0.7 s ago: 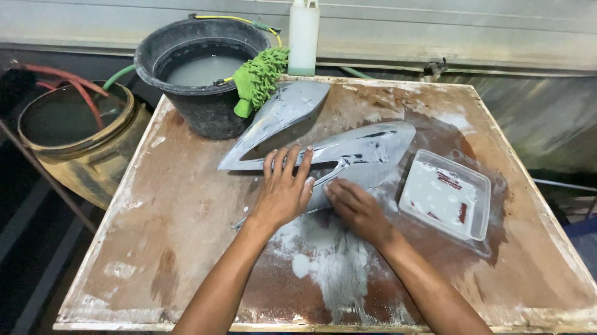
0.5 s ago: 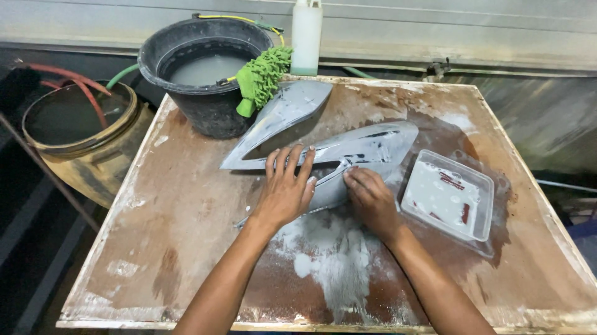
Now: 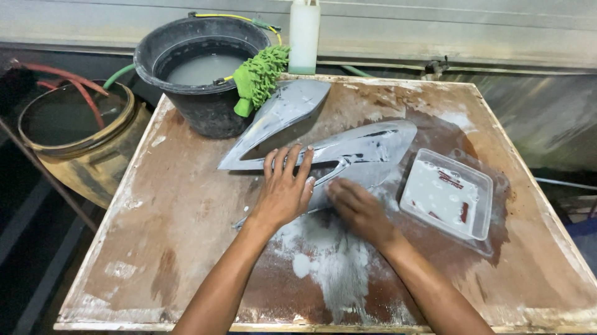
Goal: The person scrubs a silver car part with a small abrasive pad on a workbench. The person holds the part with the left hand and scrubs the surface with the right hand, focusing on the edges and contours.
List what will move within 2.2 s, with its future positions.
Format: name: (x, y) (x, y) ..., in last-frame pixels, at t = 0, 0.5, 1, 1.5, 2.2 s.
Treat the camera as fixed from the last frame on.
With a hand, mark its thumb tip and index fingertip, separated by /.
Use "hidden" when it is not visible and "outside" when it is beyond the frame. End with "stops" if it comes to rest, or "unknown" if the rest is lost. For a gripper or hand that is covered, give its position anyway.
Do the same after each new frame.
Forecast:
small abrasive pad: (332, 185) (336, 181) (342, 178) (331, 185) (334, 185)
right hand: (333, 202)/(327, 194) (339, 194)/(329, 184) (341, 193)/(334, 179) (334, 200)/(327, 189) (337, 199)/(330, 189)

